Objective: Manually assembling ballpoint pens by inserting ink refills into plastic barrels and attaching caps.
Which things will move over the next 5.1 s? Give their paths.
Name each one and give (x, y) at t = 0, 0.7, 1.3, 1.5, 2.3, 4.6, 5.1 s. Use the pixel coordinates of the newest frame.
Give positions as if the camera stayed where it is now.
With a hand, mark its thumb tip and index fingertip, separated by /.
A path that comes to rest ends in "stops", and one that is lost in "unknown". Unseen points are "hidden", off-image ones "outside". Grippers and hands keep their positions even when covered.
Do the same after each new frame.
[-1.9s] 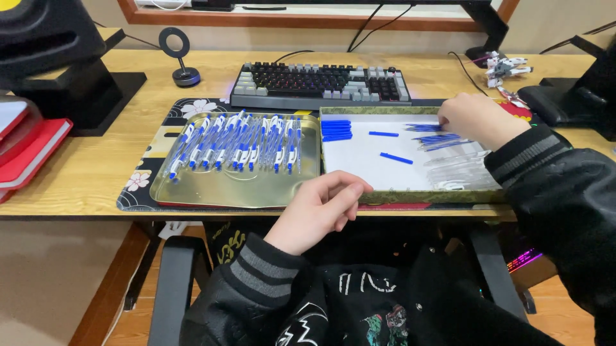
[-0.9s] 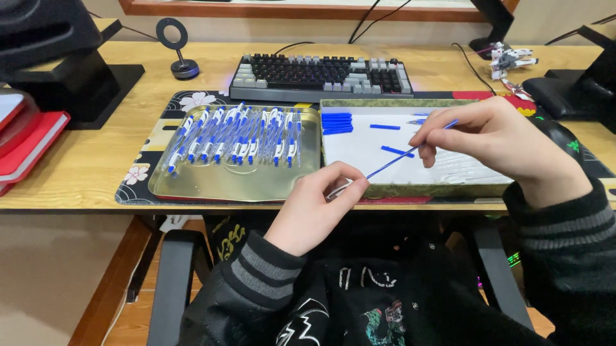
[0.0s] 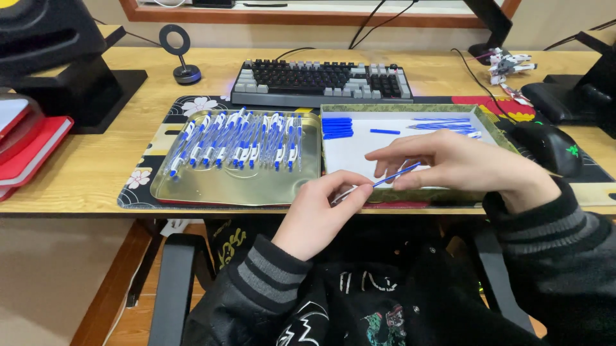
clear pen barrel with white clip: (344, 195) (343, 208) (343, 208) (345, 209) (345, 207) hidden hidden
left hand: (368, 190)/(372, 191) (374, 204)/(377, 199) (372, 208)/(374, 199) (373, 208)/(375, 201) (370, 203)/(373, 195) (380, 213)/(386, 216) (383, 213)/(386, 216)
right hand: (395, 180)/(373, 161) (359, 163)/(359, 156) (372, 165)/(370, 163) (382, 166)/(380, 165) (386, 158)/(383, 152) unknown

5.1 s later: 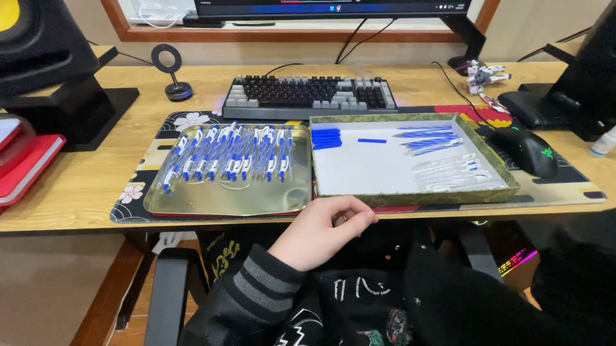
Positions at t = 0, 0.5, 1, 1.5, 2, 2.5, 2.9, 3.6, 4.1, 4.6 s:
blue pen plunger cap: hidden hidden (395, 195) (386, 196) (367, 196) (358, 197) hidden hidden (330, 199) (332, 201)
left hand: (371, 214)/(374, 218) (369, 217)/(372, 225) (365, 210)/(369, 218) (367, 212)/(372, 211) (359, 204)/(365, 204) (357, 199)/(360, 202) (355, 197)/(358, 201) (348, 186)/(354, 198) (336, 174)/(342, 197) (340, 175)/(337, 202)

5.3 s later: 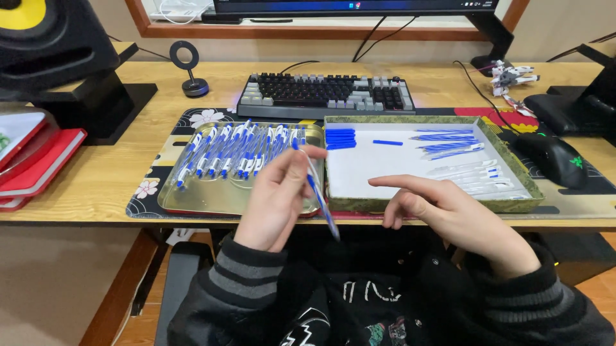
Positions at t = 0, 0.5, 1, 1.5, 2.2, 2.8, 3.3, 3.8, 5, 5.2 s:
clear pen barrel with white clip: (318, 194) (248, 154) (249, 161) hidden hidden hidden hidden hidden hidden hidden
clear pen barrel with white clip: hidden hidden hidden hidden (465, 173) (421, 150) (339, 143) (348, 154) (281, 142) (280, 143)
clear pen barrel with white clip: hidden hidden hidden hidden hidden (384, 173) (403, 184) (428, 189) (447, 176) (452, 178)
left hand: (301, 155)/(325, 160) (253, 153)/(254, 140) (251, 167)/(250, 152) (265, 166)/(258, 158) (271, 165)/(265, 158) (350, 191)/(351, 154) (312, 163)/(318, 142) (319, 167)/(332, 157) (261, 144)/(268, 134) (260, 143)/(269, 133)
right hand: (399, 195)/(369, 186) (458, 172)/(432, 165) (463, 165)/(442, 167) (443, 175)/(442, 170) (450, 176)/(445, 173) (426, 154)/(426, 144) (387, 191)/(382, 181) (410, 187)/(413, 189) (435, 172)/(432, 167) (438, 169)/(439, 176)

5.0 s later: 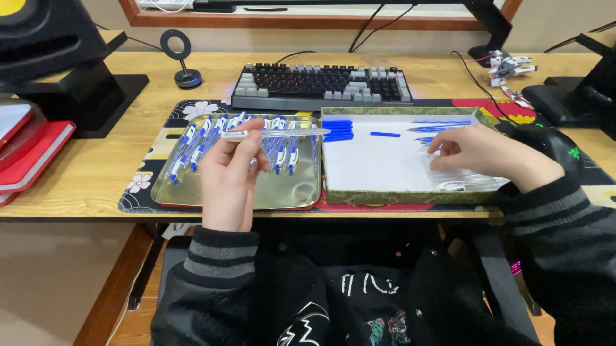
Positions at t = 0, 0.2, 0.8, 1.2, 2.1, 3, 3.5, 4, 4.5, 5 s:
clear pen barrel with white clip: (276, 133) (275, 134) (296, 162) (327, 199) hidden hidden hidden hidden hidden hidden
black computer mouse: (552, 147) (552, 147) (552, 147) (552, 147) (552, 147) (538, 144) (532, 147) stops
left hand: (256, 134)/(263, 124) (255, 133)/(264, 123) (282, 140)/(291, 127) (333, 176)/(348, 145) (381, 198)/(392, 203) (381, 200)/(396, 204) stops
right hand: (433, 163)/(430, 158) (436, 160)/(436, 167) (442, 158)/(433, 161) (453, 157)/(434, 147) (389, 196)/(375, 189) (538, 150)/(560, 121) (522, 159)/(540, 129) (523, 154)/(534, 130) stops

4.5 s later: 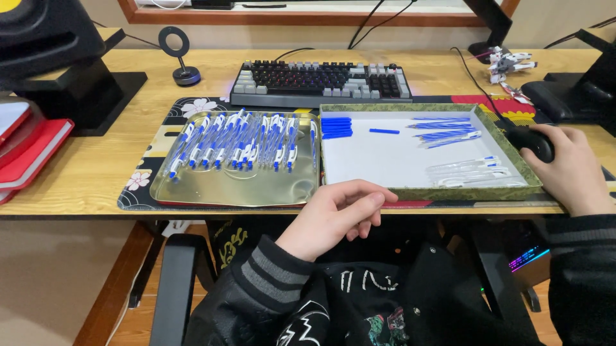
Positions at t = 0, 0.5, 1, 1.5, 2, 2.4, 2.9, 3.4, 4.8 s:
thin blue ink refill: hidden hidden hidden hidden (431, 119) (429, 120) (424, 118) (409, 148) hidden
black computer mouse: (531, 143) (532, 144) (532, 145) (548, 154) stops
left hand: (379, 198)/(395, 202) (380, 198)/(396, 203) (381, 200)/(396, 203) (376, 194)/(395, 202) (382, 199)/(397, 206) (382, 200)/(397, 208) (380, 198)/(395, 206) (361, 175)/(373, 177) (374, 193)/(381, 192)
right hand: (523, 151)/(534, 126) (524, 152)/(535, 126) (523, 154)/(527, 131) (554, 135)/(568, 114) (445, 124)/(447, 118) (446, 125)/(454, 125) (440, 128)/(441, 128) (427, 141)/(419, 143) (363, 137)/(352, 132)

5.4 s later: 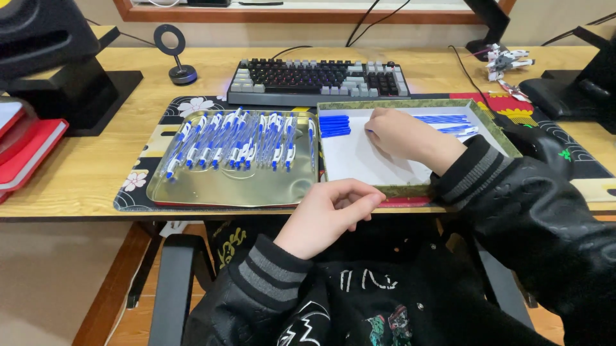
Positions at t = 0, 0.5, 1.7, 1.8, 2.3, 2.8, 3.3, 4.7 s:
blue pen plunger cap: (378, 118) (376, 111) (397, 174) (398, 174) (384, 176) (382, 174) (372, 183) (384, 187)
left hand: (377, 200)/(382, 196) (375, 198)/(380, 196) (377, 192)/(382, 191) (378, 191)/(380, 184) (371, 188)/(373, 181) (372, 189)/(375, 181) (372, 188)/(378, 183) (381, 198)/(388, 182)
right hand: (371, 136)/(371, 136) (370, 119)/(376, 112) (383, 182)/(379, 186) (384, 181)/(375, 181) (389, 171)/(379, 165) (388, 169)/(389, 155) (375, 187)/(373, 182) (393, 187)/(393, 188)

